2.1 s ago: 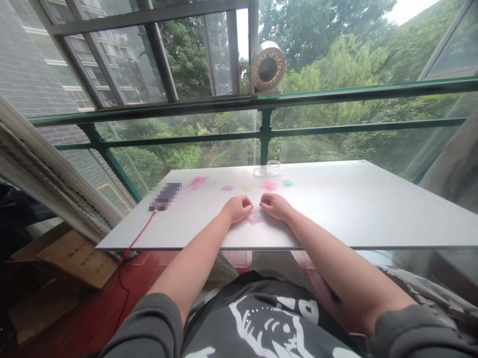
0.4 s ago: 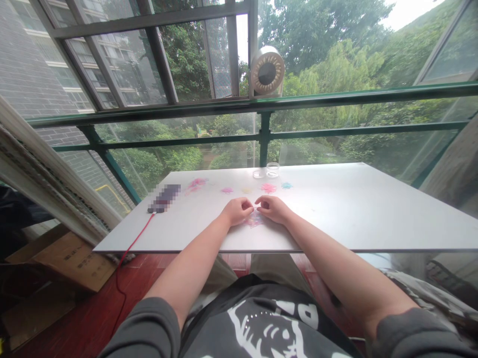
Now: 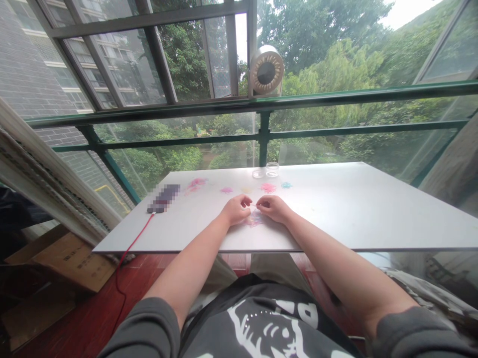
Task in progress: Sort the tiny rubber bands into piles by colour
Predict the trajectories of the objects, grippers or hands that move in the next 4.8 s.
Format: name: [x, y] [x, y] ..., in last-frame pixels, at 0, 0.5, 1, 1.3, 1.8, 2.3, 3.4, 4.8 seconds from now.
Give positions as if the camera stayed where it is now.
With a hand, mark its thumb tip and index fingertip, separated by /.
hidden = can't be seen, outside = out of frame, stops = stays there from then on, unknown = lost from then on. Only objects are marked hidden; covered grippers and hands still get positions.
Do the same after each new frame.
left hand: [248, 211]/[251, 204] [246, 208]/[249, 205] [248, 208]/[250, 206] [248, 207]/[251, 207] [254, 212]/[260, 208] [258, 199]/[259, 204] [253, 198]/[251, 202] [252, 197]/[252, 202]
right hand: [259, 208]/[257, 208] [275, 192]/[273, 193] [279, 187]/[275, 187] [281, 202]/[279, 205] [275, 213]/[273, 214] [273, 207]/[276, 211] [259, 214]/[256, 214] [259, 213]/[256, 211]

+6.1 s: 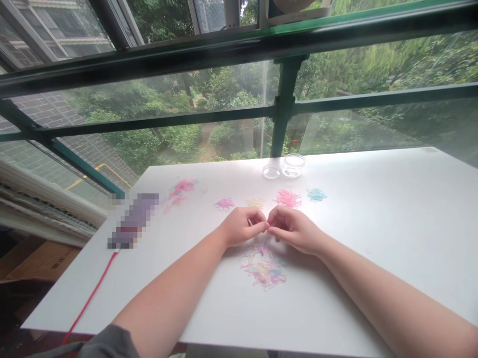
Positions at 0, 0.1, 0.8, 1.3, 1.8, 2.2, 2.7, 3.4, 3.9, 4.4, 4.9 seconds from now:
tiny pink rubber band: [267, 228] [268, 226] [268, 223] [267, 224] [268, 214] [268, 217] [268, 218] [272, 217] [265, 218] hidden hidden
tiny blue rubber band: hidden hidden hidden hidden [276, 213] [273, 216] [271, 217] [279, 214] [321, 191] [322, 188] hidden
left hand: [268, 226]/[265, 229] [268, 225]/[265, 226] [267, 223]/[264, 225] [266, 224]/[262, 227] [261, 215]/[257, 219] [265, 218]/[263, 221] [265, 220]/[262, 222] stops
right hand: [270, 231]/[272, 226] [271, 228]/[271, 227] [273, 224]/[273, 227] [274, 225]/[274, 227] [278, 215]/[281, 218] [275, 218]/[277, 221] [275, 221]/[277, 224] [288, 218]/[283, 220] [326, 191]/[323, 193] [331, 190]/[321, 189] [299, 207]/[294, 208]

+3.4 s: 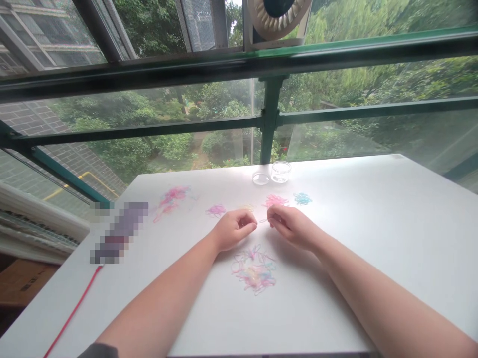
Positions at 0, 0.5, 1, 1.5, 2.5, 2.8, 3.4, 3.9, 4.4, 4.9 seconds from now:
tiny blue rubber band: [268, 219] [307, 196] [308, 192] hidden hidden hidden hidden hidden hidden hidden
left hand: [257, 227]/[256, 228] [254, 225]/[254, 227] [254, 226]/[253, 227] [255, 228]/[255, 229] [250, 236]/[254, 235] [253, 234]/[255, 234] [257, 233]/[255, 238] [256, 231]/[254, 235] [256, 235]/[254, 238] [256, 236]/[253, 239]
right hand: [276, 223]/[272, 225] [311, 196]/[309, 197] [316, 194]/[307, 193] [287, 212]/[282, 212] [266, 244]/[263, 246] [266, 239]/[263, 241] [267, 233]/[265, 236] stops

